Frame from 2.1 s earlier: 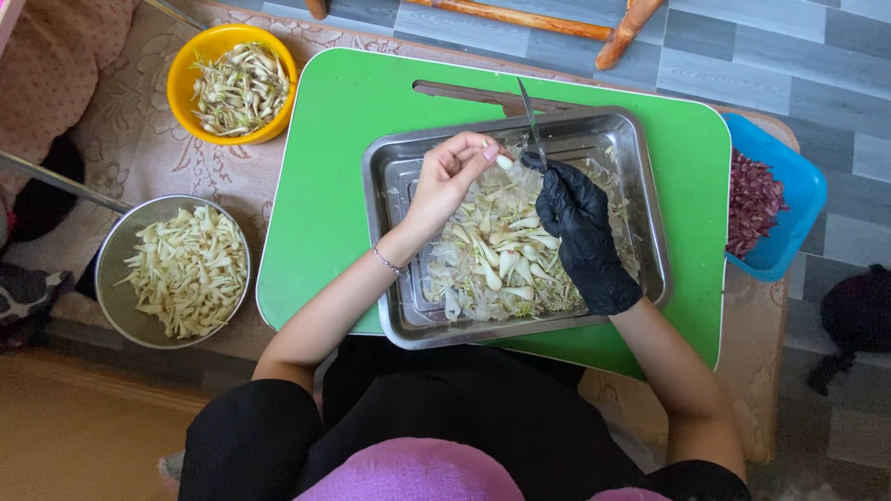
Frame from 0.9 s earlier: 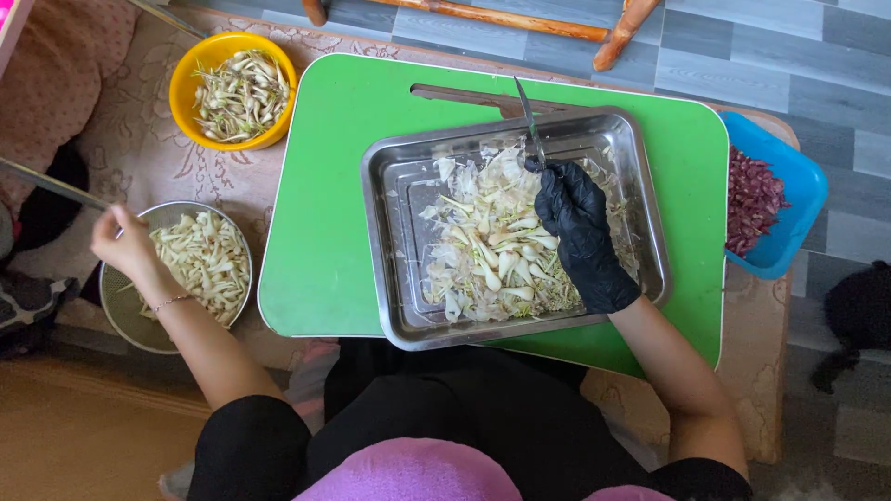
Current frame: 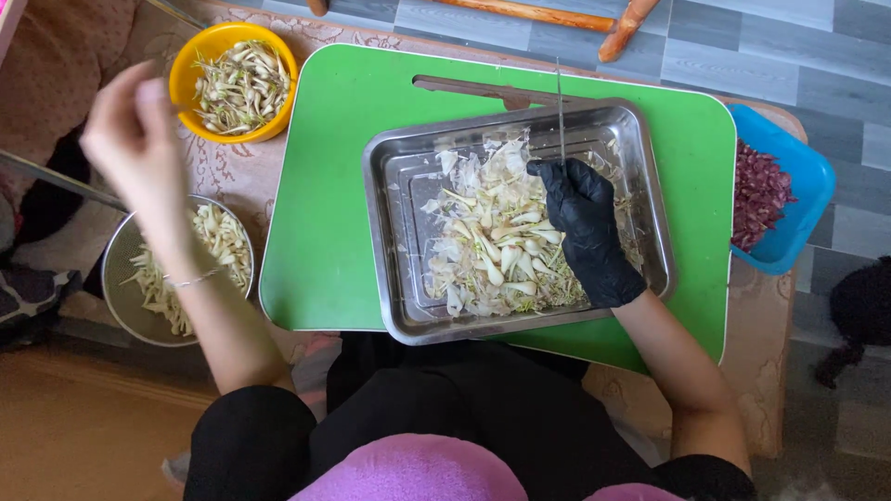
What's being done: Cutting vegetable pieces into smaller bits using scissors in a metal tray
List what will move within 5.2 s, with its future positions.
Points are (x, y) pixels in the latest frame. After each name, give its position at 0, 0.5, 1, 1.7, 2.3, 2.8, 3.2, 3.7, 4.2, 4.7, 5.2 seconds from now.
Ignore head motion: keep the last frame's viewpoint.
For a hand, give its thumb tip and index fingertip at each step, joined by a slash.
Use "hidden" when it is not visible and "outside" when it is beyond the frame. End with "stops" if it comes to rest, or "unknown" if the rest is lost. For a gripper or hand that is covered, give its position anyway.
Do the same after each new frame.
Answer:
small knife with yellow handle: (562, 136) (574, 149) (563, 145) (528, 148) (520, 156) (512, 164) (512, 172) stops
white garlic clove with thin stem: hidden hidden hidden (519, 168) (513, 175) (494, 168) (505, 156) hidden hidden hidden hidden
left hand: (150, 84)/(152, 63) (469, 204)/(472, 198) (471, 200)/(469, 194) (522, 165)/(528, 160) (520, 173)/(525, 168) (517, 176)/(513, 166) (503, 162)/(505, 157) (502, 163)/(491, 170) (507, 170)/(498, 173) (504, 169)/(497, 174) (506, 173)/(498, 180)
right hand: (550, 170)/(534, 165) (520, 182)/(536, 169) (520, 172)/(531, 154) (536, 176)/(531, 155) (525, 176)/(525, 144) (515, 178)/(519, 153) (521, 185)/(528, 139) (517, 185)/(520, 144) (524, 180)/(525, 146) stops

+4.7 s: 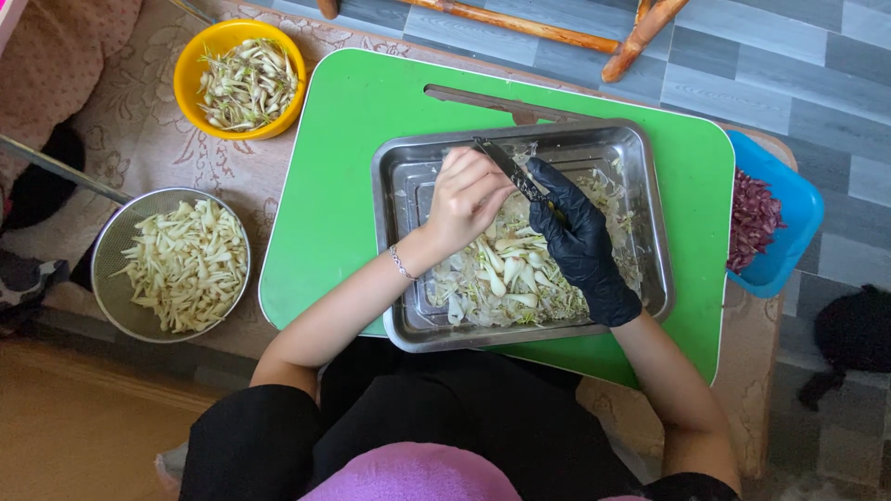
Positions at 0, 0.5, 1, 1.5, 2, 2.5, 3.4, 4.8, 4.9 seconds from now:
left hand: (517, 182)/(509, 187) (518, 186)/(509, 193) (522, 193)/(512, 198) (525, 196)/(519, 200) (528, 193)/(520, 194) (528, 189)/(518, 186) (524, 188)/(511, 187) (528, 188)/(527, 174) (524, 184)/(523, 174)
right hand: (533, 197)/(534, 163) (530, 197)/(535, 165) (539, 199)/(543, 175) (542, 201)/(547, 183) (543, 200)/(547, 184) (537, 202)/(544, 184) (537, 205)/(541, 180) (551, 200)/(545, 174) (545, 204)/(541, 167)

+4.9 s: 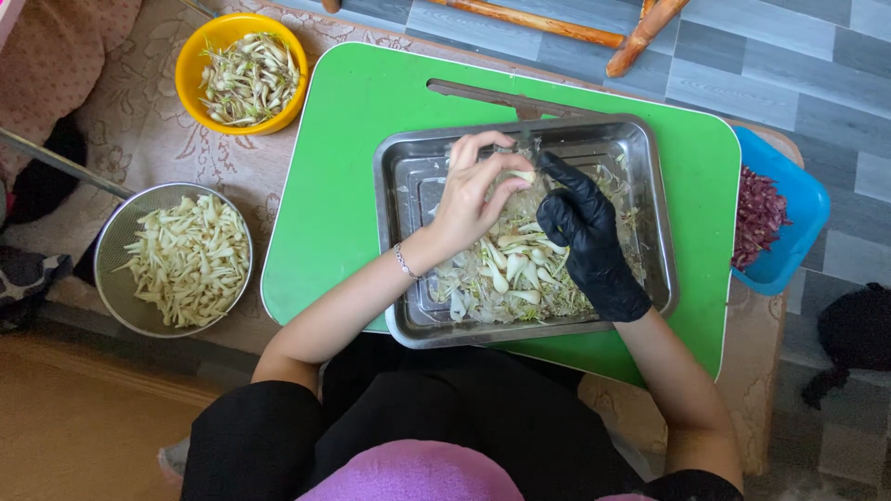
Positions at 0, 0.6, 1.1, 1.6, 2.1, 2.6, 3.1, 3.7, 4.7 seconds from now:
small knife with yellow handle: (542, 170) (535, 174) (529, 186) (529, 185) (531, 180) (531, 185) (532, 181) (538, 171) (543, 182)
left hand: (528, 181)/(527, 170) (526, 177)/(519, 172) (518, 176)/(506, 182) (515, 177)/(503, 185) (526, 181)/(518, 186) (522, 178)/(514, 183) (522, 178)/(516, 182) (525, 179)/(532, 174) (527, 190)/(526, 182)
right hand: (549, 201)/(545, 163) (542, 205)/(544, 166) (537, 201)/(542, 160) (536, 205)/(540, 168) (539, 200)/(542, 168) (538, 207)/(539, 173) (535, 210)/(537, 177) (544, 207)/(546, 171) (556, 208)/(536, 195)

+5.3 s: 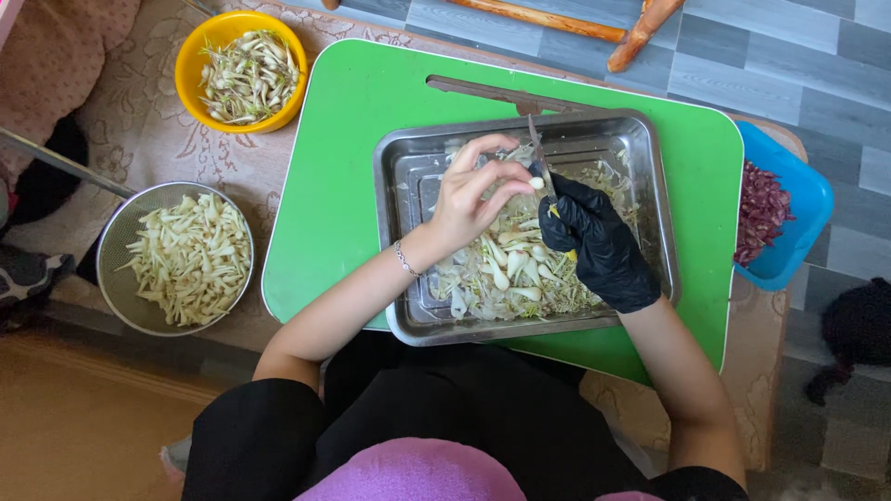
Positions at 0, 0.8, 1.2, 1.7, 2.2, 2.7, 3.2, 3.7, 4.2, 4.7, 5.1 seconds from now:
small knife with yellow handle: (544, 175) (543, 172) (539, 178) (543, 168) (561, 159) (564, 160) (566, 162) (568, 162) (569, 161) (572, 162) (556, 167)
white garlic clove with thin stem: (535, 182) (536, 174) (532, 178) (528, 167) (526, 157) (530, 162) (532, 166) (540, 170) (540, 171) (539, 171) (526, 156)
left hand: (532, 188)/(528, 177) (536, 182)/(540, 169) (536, 186)/(536, 172) (530, 173)/(531, 161) (522, 163)/(519, 152) (529, 170)/(524, 159) (532, 176)/(528, 166) (533, 183)/(530, 177) (532, 181)/(531, 174) (531, 180)/(534, 171) (516, 155)/(523, 136)
right hand: (559, 202)/(540, 187) (553, 202)/(538, 173) (543, 207)/(536, 175) (548, 195)/(543, 155) (567, 184)/(548, 158) (571, 189)/(552, 160) (574, 189)/(555, 161) (575, 189)/(557, 164) (577, 186)/(558, 169) (577, 184)/(560, 183) (566, 192)/(541, 171)

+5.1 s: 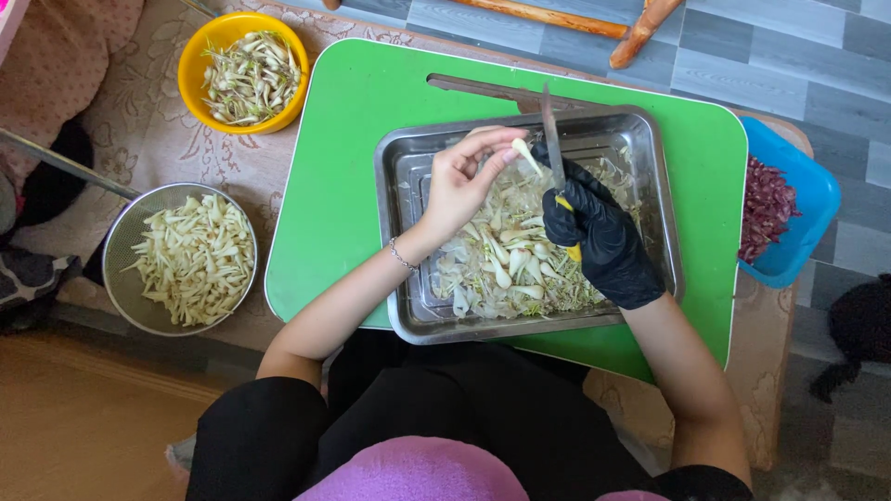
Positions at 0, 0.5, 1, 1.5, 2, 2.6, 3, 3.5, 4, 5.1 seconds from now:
small knife with yellow handle: (555, 164) (536, 180) (533, 178) (533, 178) (533, 175) (537, 172) (538, 161) (533, 172) (532, 164) (588, 156)
white garlic clove with thin stem: (525, 153) (518, 154) (518, 155) (518, 155) (517, 156) (519, 151) (518, 150) (522, 160) (528, 167) (533, 170)
left hand: (515, 152)/(522, 133) (507, 150)/(513, 133) (509, 150)/(514, 135) (509, 149)/(514, 134) (522, 160)/(517, 131) (520, 154)/(522, 119) (522, 156)/(525, 121) (522, 160)/(531, 128) (527, 174)/(536, 133) (534, 187)/(544, 151)
right hand: (565, 189)/(540, 168) (554, 203)/(532, 180) (550, 200)/(529, 188) (552, 200)/(531, 187) (547, 199)/(530, 181) (553, 195)/(535, 173) (550, 192)/(543, 166) (542, 199)/(538, 161) (544, 195)/(542, 166) (587, 168)/(586, 139)

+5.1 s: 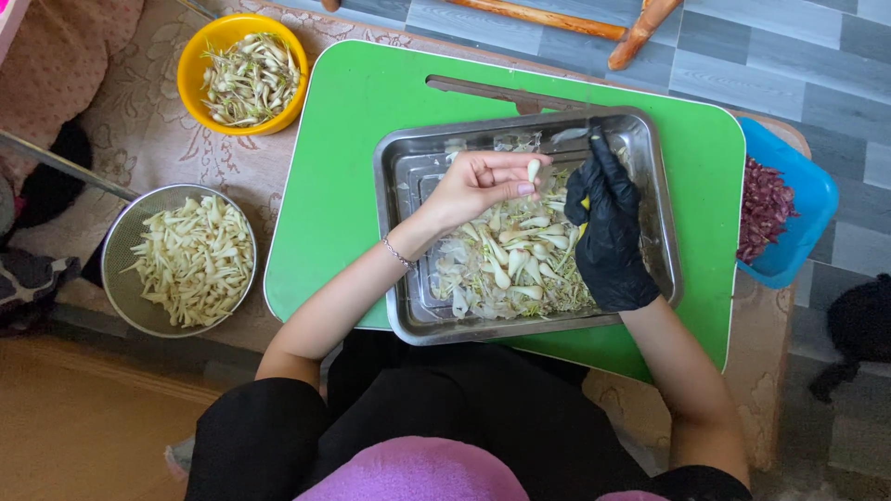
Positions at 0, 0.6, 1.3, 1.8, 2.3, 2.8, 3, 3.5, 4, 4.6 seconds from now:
small knife with yellow handle: (588, 156) (525, 172) (524, 172) (525, 173) (529, 169) (527, 170) (529, 168) (533, 161) stops
left hand: (534, 188)/(544, 151) (522, 183)/(522, 156) (526, 182)/(520, 168) (525, 181)/(521, 167) (529, 179)/(527, 166) (528, 180)/(520, 157) (525, 171)/(522, 157) (525, 170)/(524, 151) stops
right hand: (587, 168)/(585, 140) (536, 201)/(536, 172) (542, 191)/(533, 173) (541, 205)/(536, 173) (543, 191)/(528, 172) (541, 198)/(532, 172) (544, 198)/(533, 172) stops

